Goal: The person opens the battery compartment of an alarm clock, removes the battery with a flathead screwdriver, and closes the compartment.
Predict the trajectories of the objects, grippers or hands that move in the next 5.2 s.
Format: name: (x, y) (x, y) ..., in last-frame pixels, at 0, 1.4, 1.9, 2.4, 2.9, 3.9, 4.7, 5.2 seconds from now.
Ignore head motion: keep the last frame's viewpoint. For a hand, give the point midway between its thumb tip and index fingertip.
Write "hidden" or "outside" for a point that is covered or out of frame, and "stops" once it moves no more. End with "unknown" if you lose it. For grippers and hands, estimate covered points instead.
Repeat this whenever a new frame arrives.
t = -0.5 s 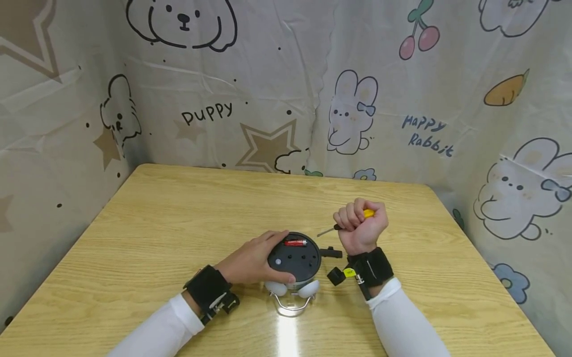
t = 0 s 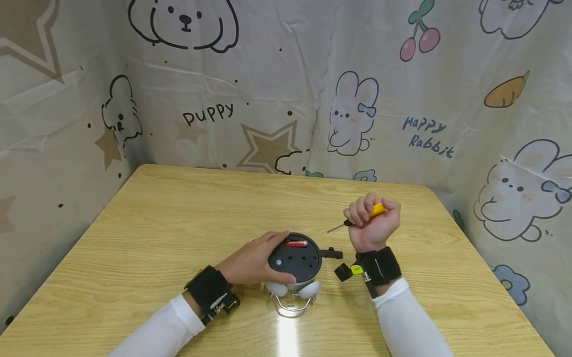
yellow-handled screwdriver: (360, 217) (378, 215) (375, 216) (367, 225) (361, 233) (360, 236) (359, 238) (353, 243)
right hand: (366, 205) (370, 187) (358, 191) (351, 202) (345, 210) (344, 214) (341, 218) (339, 219)

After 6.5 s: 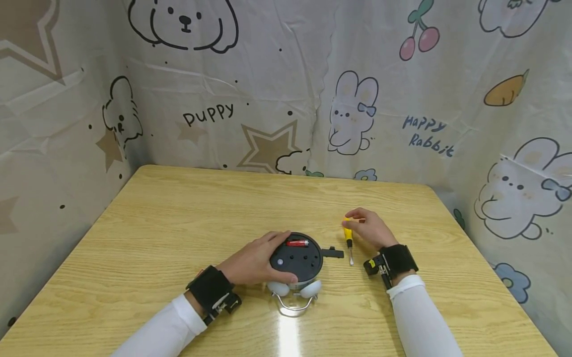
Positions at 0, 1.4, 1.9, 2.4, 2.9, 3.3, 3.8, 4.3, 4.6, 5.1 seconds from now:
red battery: (298, 243) (298, 243) (298, 243) (298, 243) (297, 243) (297, 243) (297, 243) (302, 244) (307, 245) (312, 245)
right hand: (336, 218) (310, 221) (298, 232) (292, 239) (288, 241) (286, 242) (288, 243) (293, 243) (297, 242) (302, 245)

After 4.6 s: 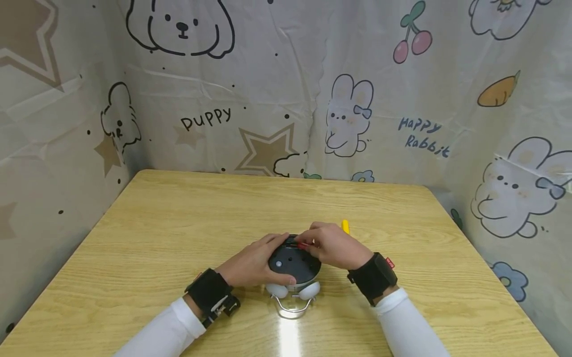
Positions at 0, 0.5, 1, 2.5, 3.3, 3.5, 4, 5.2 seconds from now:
red battery: (305, 246) (309, 246) (316, 244) (325, 262) (330, 274) (331, 274) (326, 273) (326, 273)
right hand: (294, 244) (300, 246) (306, 245) (310, 261) (315, 264) (316, 262) (320, 256) (320, 245)

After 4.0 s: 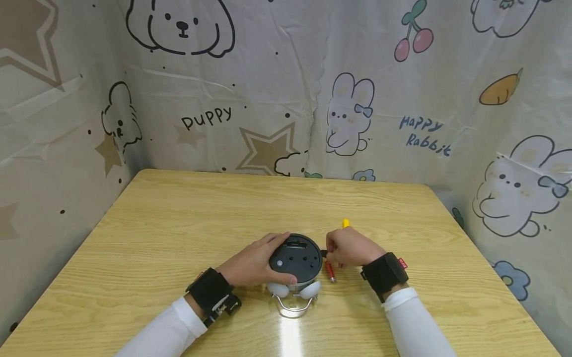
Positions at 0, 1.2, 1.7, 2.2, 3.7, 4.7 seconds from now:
black battery cover: (324, 253) (324, 253) (324, 253) (329, 254) (328, 236) (304, 238)
right hand: (321, 255) (321, 245) (319, 242) (320, 247) (318, 232) (299, 231)

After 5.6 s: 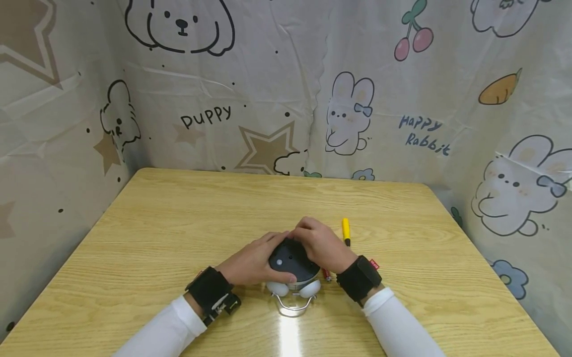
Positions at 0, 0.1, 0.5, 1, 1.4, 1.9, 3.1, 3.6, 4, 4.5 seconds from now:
right hand: (287, 237) (287, 237) (287, 236) (286, 236) (286, 238) (285, 243) (286, 244) (287, 244) (292, 244) (305, 258)

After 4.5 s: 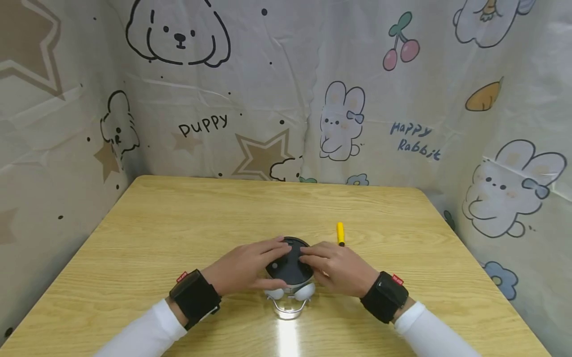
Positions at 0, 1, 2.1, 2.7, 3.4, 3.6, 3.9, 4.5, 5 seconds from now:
left hand: (283, 263) (268, 270) (265, 262) (266, 258) (262, 252) (260, 250) (260, 249) (262, 246) (269, 255)
right hand: (300, 260) (295, 274) (295, 264) (294, 259) (294, 249) (293, 244) (292, 243) (302, 244) (296, 254)

